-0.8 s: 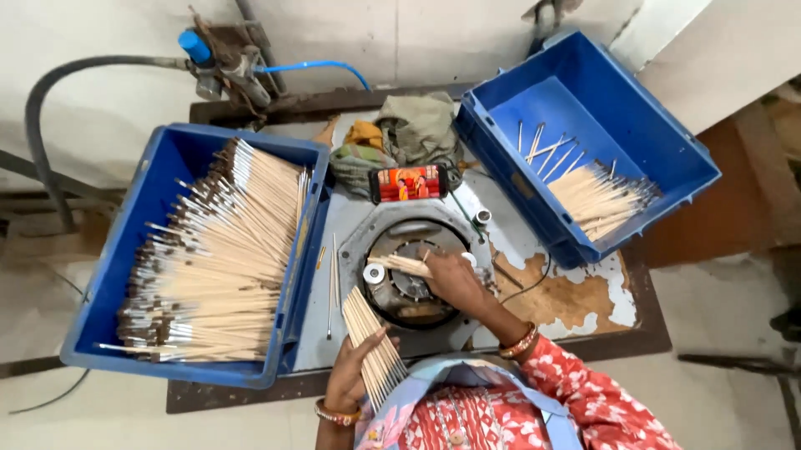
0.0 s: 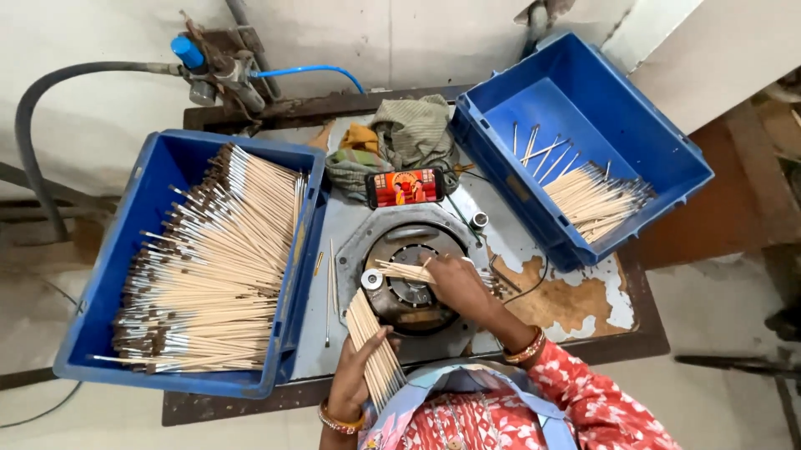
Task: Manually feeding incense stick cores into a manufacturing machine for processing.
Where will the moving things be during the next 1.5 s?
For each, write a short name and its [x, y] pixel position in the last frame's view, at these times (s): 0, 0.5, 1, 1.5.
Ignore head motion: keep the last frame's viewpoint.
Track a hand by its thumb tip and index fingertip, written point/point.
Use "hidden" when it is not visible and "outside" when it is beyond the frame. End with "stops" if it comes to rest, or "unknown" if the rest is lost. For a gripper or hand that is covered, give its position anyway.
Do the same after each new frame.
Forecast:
bundle of wooden-handled brush sticks: [374, 347] [376, 349] [376, 350] [390, 355]
small bunch of wooden sticks: [413, 273] [400, 326] [411, 277] [436, 293]
left hand: [380, 333]/[380, 323] [401, 343]/[399, 328] [392, 341]/[392, 332] [407, 349]/[405, 334]
right hand: [432, 274]/[423, 258] [407, 337]/[401, 318] [433, 289]/[422, 268] [422, 318]/[426, 311]

